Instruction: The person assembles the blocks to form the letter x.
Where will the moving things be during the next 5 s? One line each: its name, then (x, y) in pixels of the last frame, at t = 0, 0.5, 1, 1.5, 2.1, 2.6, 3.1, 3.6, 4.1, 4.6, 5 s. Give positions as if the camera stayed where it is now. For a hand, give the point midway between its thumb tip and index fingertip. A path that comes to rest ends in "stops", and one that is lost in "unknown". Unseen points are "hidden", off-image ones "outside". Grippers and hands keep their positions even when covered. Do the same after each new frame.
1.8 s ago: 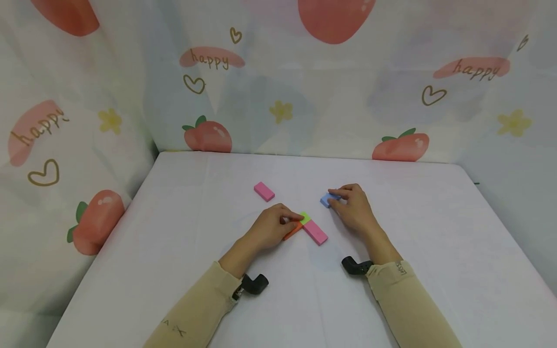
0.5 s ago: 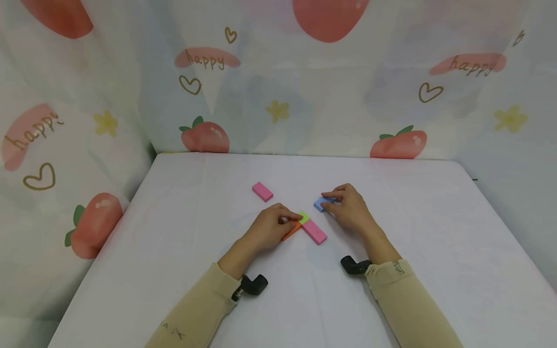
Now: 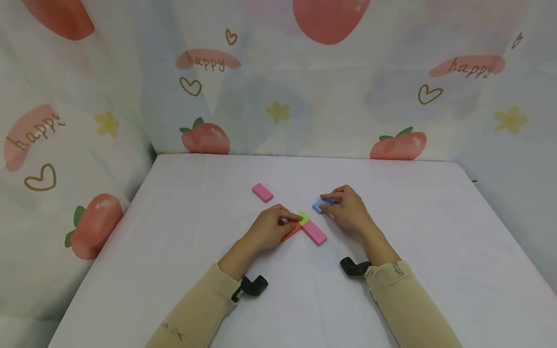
blue rectangular block: (323, 204) (321, 204) (318, 207) (316, 208) stops
right hand: (331, 201) (329, 202) (326, 203) (324, 205) (322, 207) stops

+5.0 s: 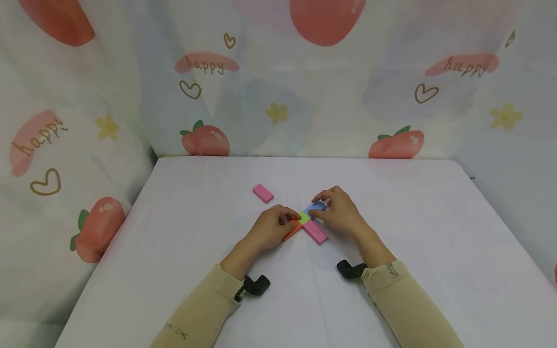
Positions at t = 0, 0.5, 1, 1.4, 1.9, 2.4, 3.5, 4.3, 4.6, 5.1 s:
left hand: (308, 221) (309, 222) (309, 221) (308, 221) (308, 221) (306, 217) (275, 189) stops
right hand: (321, 208) (321, 209) (321, 217) (318, 224) stops

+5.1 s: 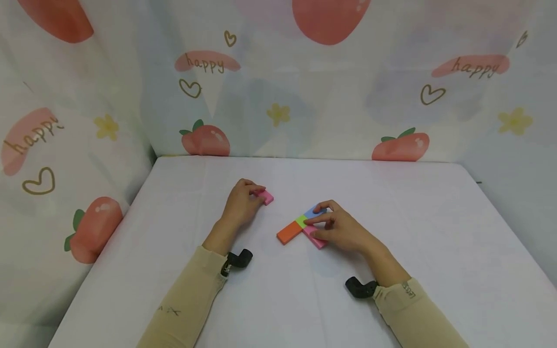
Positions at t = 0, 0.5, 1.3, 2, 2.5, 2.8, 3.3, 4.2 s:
pink rectangular block: (264, 195) (265, 196) (267, 197) (269, 198) (271, 199) (272, 199) (272, 200) (275, 202)

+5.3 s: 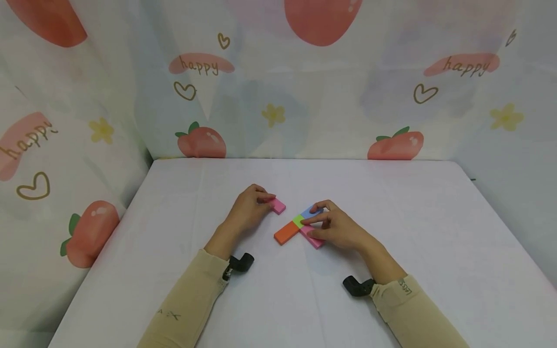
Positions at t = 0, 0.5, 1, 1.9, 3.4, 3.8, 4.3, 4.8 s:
pink rectangular block: (276, 205) (279, 205) (282, 208) (284, 208) (289, 210) stops
left hand: (284, 201) (286, 202) (290, 204) (293, 204) (297, 206) unknown

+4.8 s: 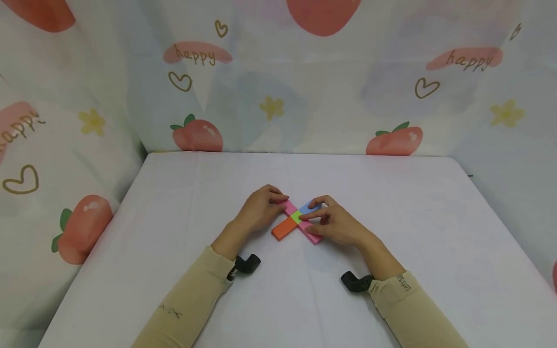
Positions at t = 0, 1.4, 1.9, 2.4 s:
right hand: (314, 224) (315, 225) (319, 214) (320, 211)

